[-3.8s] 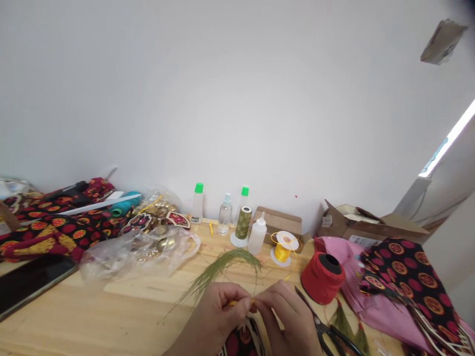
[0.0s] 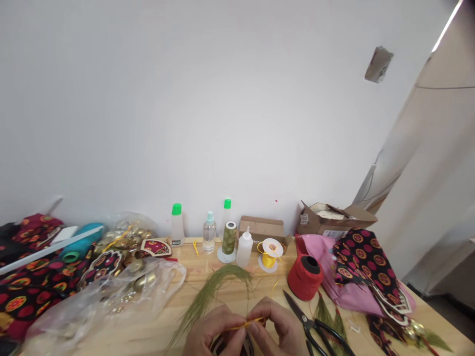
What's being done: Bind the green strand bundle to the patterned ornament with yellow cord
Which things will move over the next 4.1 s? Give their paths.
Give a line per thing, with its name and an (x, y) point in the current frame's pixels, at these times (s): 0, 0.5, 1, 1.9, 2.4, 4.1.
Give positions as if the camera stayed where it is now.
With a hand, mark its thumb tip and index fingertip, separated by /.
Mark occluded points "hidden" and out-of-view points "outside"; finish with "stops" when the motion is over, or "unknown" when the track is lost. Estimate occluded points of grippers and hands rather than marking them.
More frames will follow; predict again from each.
patterned fabric ornament with yellow cord: (236, 344) (246, 349) (247, 352) outside (253, 353) (251, 351)
right hand: (253, 326)/(248, 325) (253, 329)/(250, 331) (253, 336)/(252, 331) (253, 331)/(249, 331) (254, 324)/(251, 326) (262, 324)/(259, 326)

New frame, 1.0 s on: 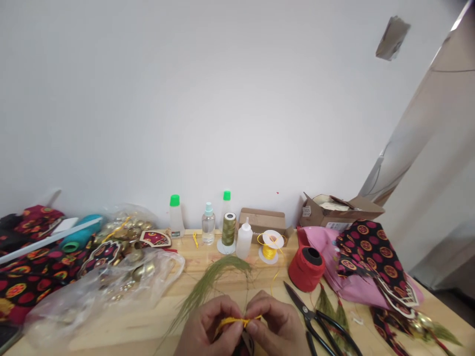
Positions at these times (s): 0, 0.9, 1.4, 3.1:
right hand: (248, 327)/(247, 322) (249, 322)/(245, 322) (251, 315)/(248, 317) (258, 315)/(256, 316)

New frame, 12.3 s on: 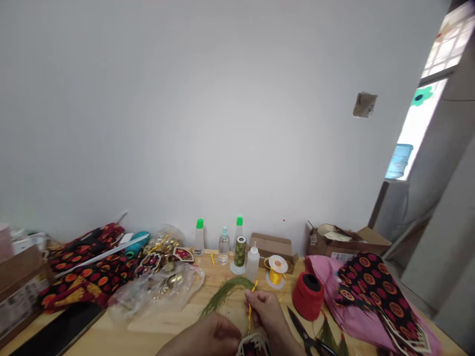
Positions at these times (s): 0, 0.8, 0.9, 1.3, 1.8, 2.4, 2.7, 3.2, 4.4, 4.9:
patterned fabric ornament with yellow cord: (253, 345) (244, 328) (244, 333) (248, 345) (253, 347) (253, 347) (253, 347) outside outside (233, 344)
left hand: (239, 340)/(245, 348) (241, 293)/(245, 306) (240, 295)/(244, 306) (245, 305)/(243, 320) (225, 281)/(225, 271) (244, 332)/(240, 338) unknown
right hand: (248, 290)/(248, 311) (233, 316)/(239, 312) (232, 318)/(239, 318) (237, 316)/(237, 329) (263, 289)/(255, 301) (261, 331)/(267, 333) (259, 354)/(261, 344) (245, 334)/(248, 334) (241, 309)/(240, 309) (233, 324)/(229, 318)

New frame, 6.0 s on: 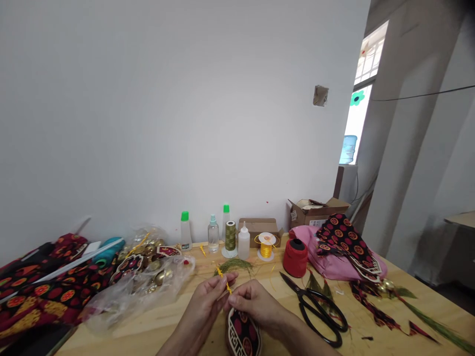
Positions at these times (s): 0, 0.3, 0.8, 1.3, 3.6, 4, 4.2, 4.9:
patterned fabric ornament with yellow cord: (243, 331) (239, 329) (234, 329) (234, 330) (172, 304) stops
left hand: (228, 278)/(234, 276) (221, 271)/(235, 271) (216, 270)/(231, 270) (234, 286)/(239, 278) (228, 294)/(238, 293) (226, 287)/(231, 280) (226, 282)/(228, 273) (228, 280)/(235, 277)
right hand: (232, 297)/(225, 314) (232, 296)/(226, 307) (232, 292)/(227, 301) (225, 312)/(223, 313) (247, 303)/(243, 302) (247, 291)/(245, 296) (238, 276)/(239, 281) (228, 282)/(236, 278)

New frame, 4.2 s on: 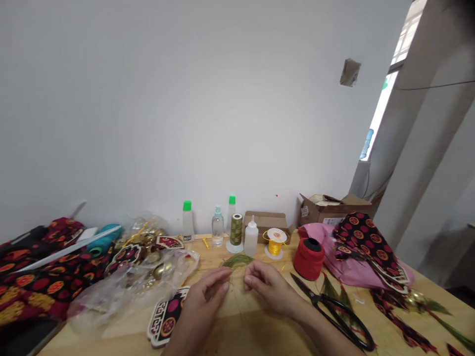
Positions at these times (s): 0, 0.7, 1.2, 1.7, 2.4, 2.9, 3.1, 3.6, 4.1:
thin loose green strands: (239, 295) (236, 296) (204, 295) (216, 297) (218, 298) (219, 302) (231, 298) (240, 305) (229, 299)
left hand: (231, 284)/(233, 273) (234, 283)/(242, 279) (199, 268)/(199, 263) (218, 273)/(219, 271) (221, 278)/(221, 271) (224, 278)/(226, 277) (229, 281)/(232, 282) (238, 291)/(240, 301) (224, 280)/(228, 283)
right hand: (246, 278)/(246, 284) (235, 287)/(244, 282) (250, 299)/(253, 300) (253, 294)/(249, 295) (257, 292)/(255, 290) (263, 300)/(253, 297) (255, 294)/(250, 296) (247, 284)/(243, 290) (233, 295)/(225, 291)

